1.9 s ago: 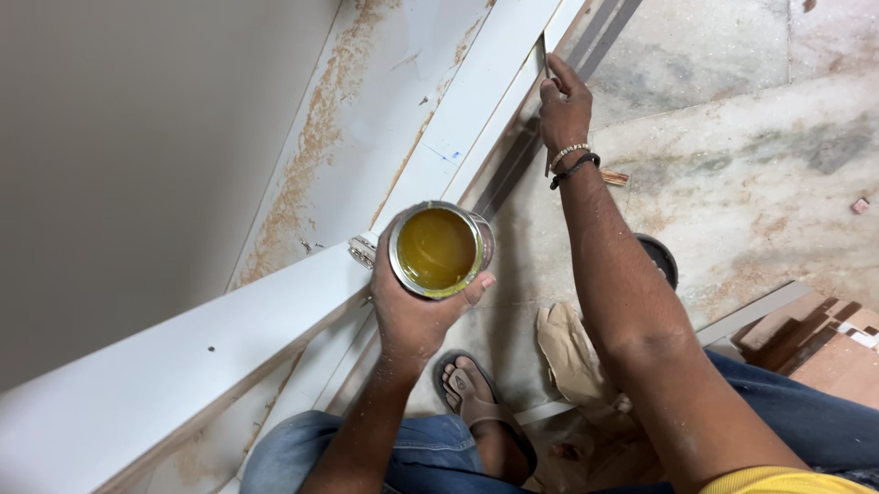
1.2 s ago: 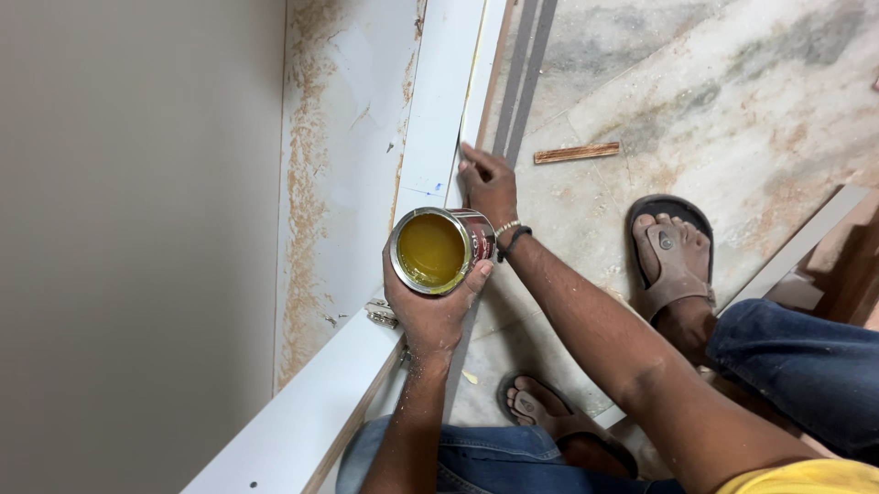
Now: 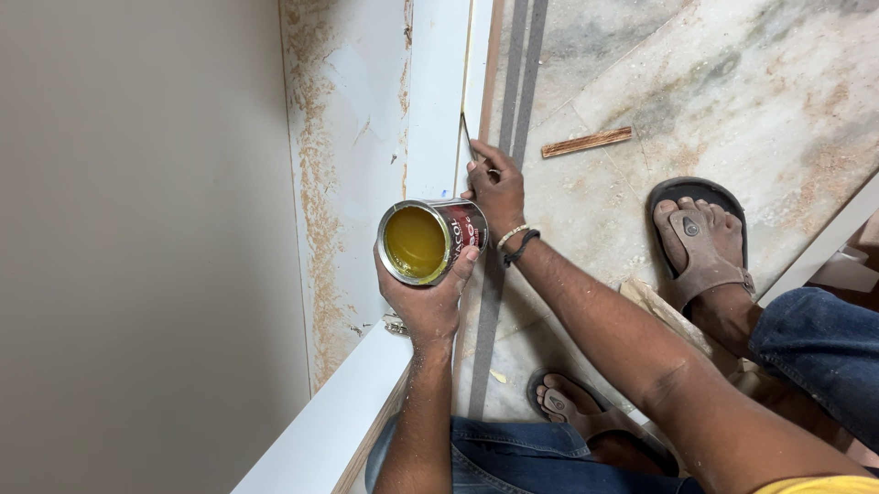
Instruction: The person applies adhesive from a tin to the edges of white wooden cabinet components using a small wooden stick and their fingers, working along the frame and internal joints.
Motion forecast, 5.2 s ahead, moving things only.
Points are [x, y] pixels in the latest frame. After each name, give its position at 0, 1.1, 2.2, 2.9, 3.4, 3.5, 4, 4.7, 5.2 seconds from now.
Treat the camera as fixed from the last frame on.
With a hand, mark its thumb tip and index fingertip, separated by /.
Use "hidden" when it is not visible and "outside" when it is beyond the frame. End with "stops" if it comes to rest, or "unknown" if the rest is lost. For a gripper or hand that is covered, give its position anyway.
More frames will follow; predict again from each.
open red adhesive tin: [430, 240] [408, 252] [400, 257] stops
thin flat applicator stick: [475, 158] [485, 144] [496, 121] [470, 212] [510, 145] [499, 125] [484, 173] [469, 230] [503, 180]
left hand: [474, 251]/[406, 223] [451, 261]/[380, 239] [445, 265]/[373, 245] stops
right hand: [471, 164]/[472, 142] [491, 147]/[478, 133] [496, 120]/[485, 98] [466, 213]/[463, 189] [511, 153]/[507, 142] [496, 125]/[493, 114] [489, 179]/[477, 155] [467, 233]/[461, 211] [507, 186]/[499, 169]

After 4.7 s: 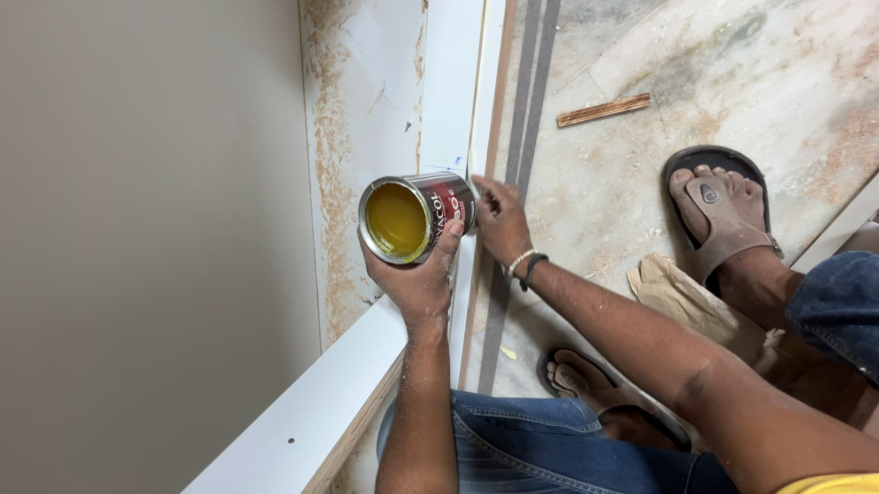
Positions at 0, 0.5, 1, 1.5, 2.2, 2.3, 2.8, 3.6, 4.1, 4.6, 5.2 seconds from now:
thin flat applicator stick: [482, 200] [518, 149] [517, 162] [488, 190] [514, 217] [504, 191] [486, 229] [504, 225] [488, 181] [494, 192] [480, 213]
left hand: [455, 225]/[387, 206] [456, 225]/[388, 203] [457, 224]/[386, 205] [459, 225]/[389, 205] [454, 225]/[382, 206] [454, 223]/[385, 204] [444, 219]/[378, 204] [440, 214]/[378, 199] [440, 214]/[379, 200] [445, 217]/[383, 202] [450, 228]/[382, 211]
right hand: [480, 203]/[474, 181] [521, 155]/[513, 138] [518, 165]/[507, 151] [498, 190]/[481, 172] [514, 218]/[500, 202] [507, 197]/[497, 178] [485, 236]/[473, 220] [505, 232]/[487, 218] [492, 184]/[486, 182] [498, 193]/[503, 194] [470, 208]/[468, 200]

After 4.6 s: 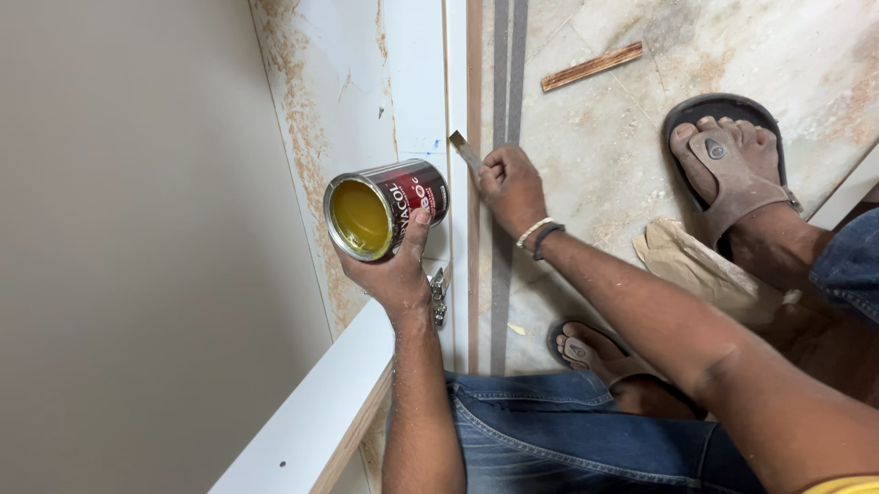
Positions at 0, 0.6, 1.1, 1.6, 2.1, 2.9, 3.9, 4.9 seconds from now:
open red adhesive tin: [385, 209] [386, 220] [394, 224] [475, 339] [447, 434] [504, 427] [525, 465] outside
thin flat applicator stick: [481, 170] [469, 193] [471, 175] [515, 182] [401, 381] [539, 368] hidden outside
left hand: [422, 213]/[358, 202] [427, 224]/[357, 213] [437, 227]/[361, 209] [516, 350]/[446, 303] [498, 429]/[432, 412] [561, 427]/[456, 424] [582, 464]/[473, 466] outside
right hand: [485, 171]/[490, 171] [458, 190]/[456, 181] [474, 159]/[475, 153] [507, 174]/[492, 162] [406, 399]/[369, 385] [549, 397]/[525, 389] [562, 302]/[557, 273] outside

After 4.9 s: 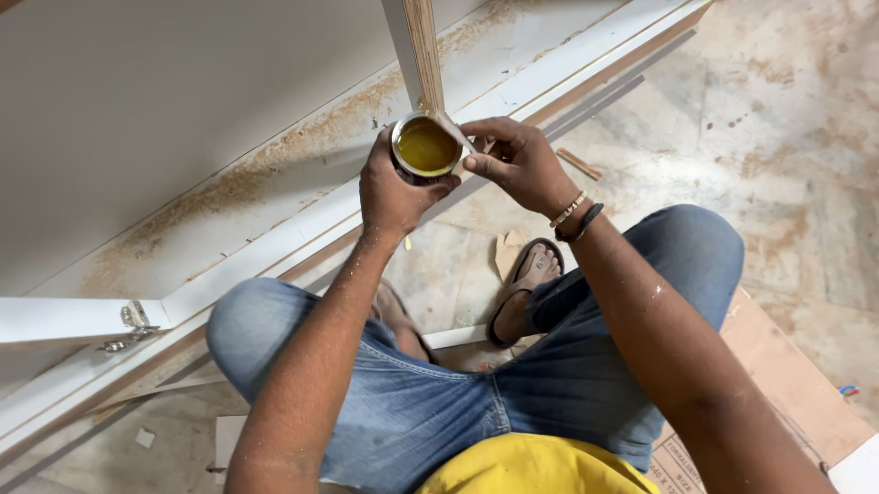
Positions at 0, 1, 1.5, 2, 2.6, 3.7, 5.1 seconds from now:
open red adhesive tin: [426, 148] [426, 147] [420, 150] [437, 194] [442, 194] stops
thin flat applicator stick: [464, 141] [475, 162] [487, 171] [494, 151] [475, 149] [464, 167] [507, 147]
left hand: [460, 180]/[410, 131] [450, 170]/[419, 130] [446, 174]/[417, 134] [450, 222]/[436, 165] [456, 223]/[442, 168] stops
right hand: [467, 163]/[462, 140] [474, 163]/[467, 164] [488, 161]/[495, 155] [491, 155]/[500, 146] [473, 152]/[481, 143] [471, 158]/[476, 154] [504, 146]/[506, 138]

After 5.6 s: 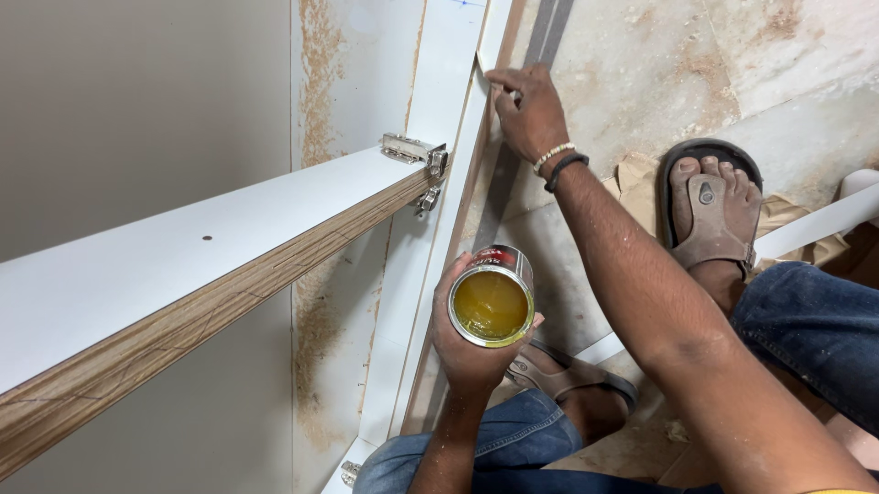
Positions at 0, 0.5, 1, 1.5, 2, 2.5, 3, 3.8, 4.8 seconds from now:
open red adhesive tin: [492, 298] [476, 293] [469, 298] [468, 294] [467, 297] [467, 297] [464, 295] [465, 299] [457, 298]
thin flat applicator stick: [496, 88] [493, 135] [503, 171] [491, 104] [473, 158] [503, 128] [477, 168] [510, 72] [460, 181]
left hand: [541, 321]/[462, 262] [527, 315]/[444, 259] [521, 319]/[437, 264] [519, 316]/[433, 261] [519, 315]/[435, 263] [518, 317]/[433, 265] [518, 315]/[431, 263] [519, 318]/[433, 265] [508, 316]/[425, 266]
right hand: [502, 96]/[492, 77] [491, 142]/[484, 122] [500, 170]/[491, 152] [495, 111]/[487, 91] [464, 165]/[464, 140] [499, 139]/[494, 118] [481, 168]/[471, 155] [502, 71]/[505, 66] [455, 180]/[458, 168]

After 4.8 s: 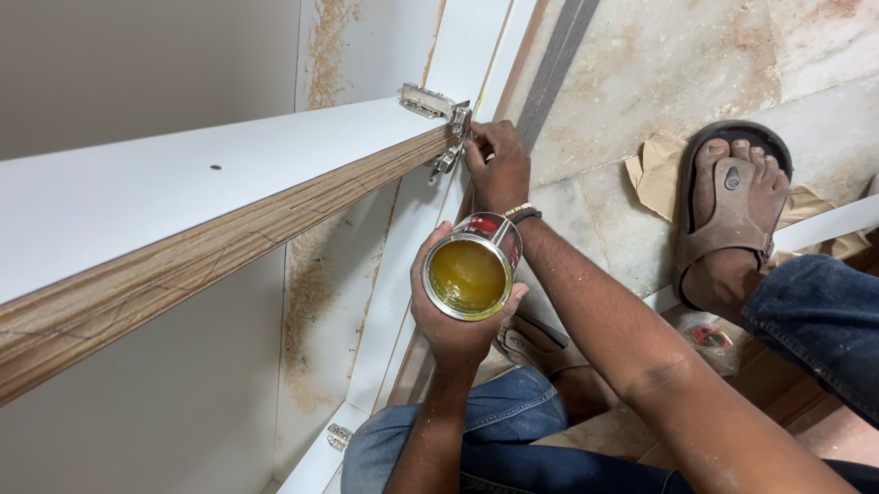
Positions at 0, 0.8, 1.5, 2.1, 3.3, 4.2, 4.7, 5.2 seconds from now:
open red adhesive tin: [471, 269] [468, 268] [465, 271] [452, 297] [506, 325] [457, 397] [385, 344] [392, 349]
thin flat applicator stick: [475, 148] [487, 148] [470, 169] [477, 168] [586, 312] [523, 399] [506, 321] [510, 157]
left hand: [523, 292]/[440, 233] [523, 292]/[437, 234] [518, 295]/[433, 236] [507, 313]/[410, 262] [556, 354]/[464, 298] [524, 426]/[421, 375] [448, 363]/[347, 327] [441, 358]/[365, 325]
right hand: [470, 147]/[474, 134] [482, 149]/[481, 134] [463, 171]/[463, 153] [477, 166]/[471, 155] [538, 350]/[513, 339] [535, 429]/[502, 374] [481, 307]/[462, 296] [507, 151]/[507, 140]

